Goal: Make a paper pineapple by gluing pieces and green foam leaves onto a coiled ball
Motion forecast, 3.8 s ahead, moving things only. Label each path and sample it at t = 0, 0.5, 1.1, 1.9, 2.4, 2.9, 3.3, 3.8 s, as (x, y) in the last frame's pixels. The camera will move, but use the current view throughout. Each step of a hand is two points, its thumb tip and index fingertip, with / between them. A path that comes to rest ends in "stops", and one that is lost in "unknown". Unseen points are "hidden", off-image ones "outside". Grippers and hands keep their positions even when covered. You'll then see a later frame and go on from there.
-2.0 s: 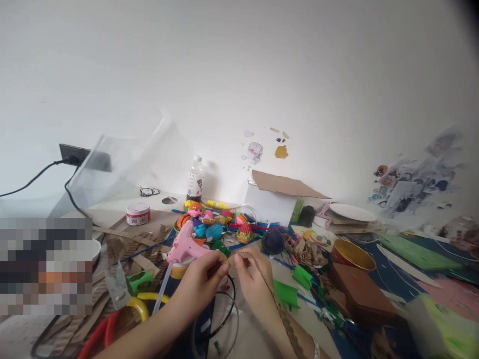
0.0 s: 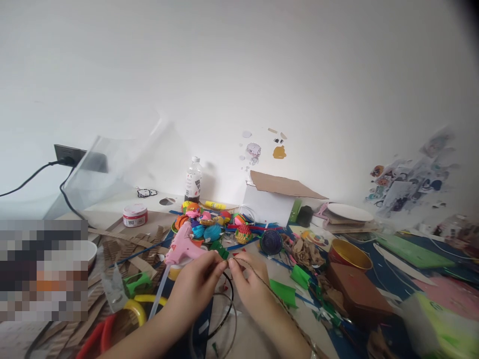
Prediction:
thin brown scalloped paper strip: (274, 293) (274, 267) (274, 280) (275, 282) (273, 286) (274, 280) (273, 281) (273, 271)
left hand: (225, 263)/(220, 276) (229, 266)/(227, 276) (229, 265)/(220, 275) (230, 263)/(224, 273) (230, 263)/(226, 274) (230, 264)/(230, 267) (231, 263)/(228, 273) (229, 265)/(225, 278)
right hand: (233, 259)/(228, 274) (237, 258)/(234, 281) (238, 259)/(235, 282) (237, 257)/(235, 281) (239, 256)/(235, 280) (235, 256)/(230, 273) (233, 258)/(230, 270) (234, 259)/(231, 275)

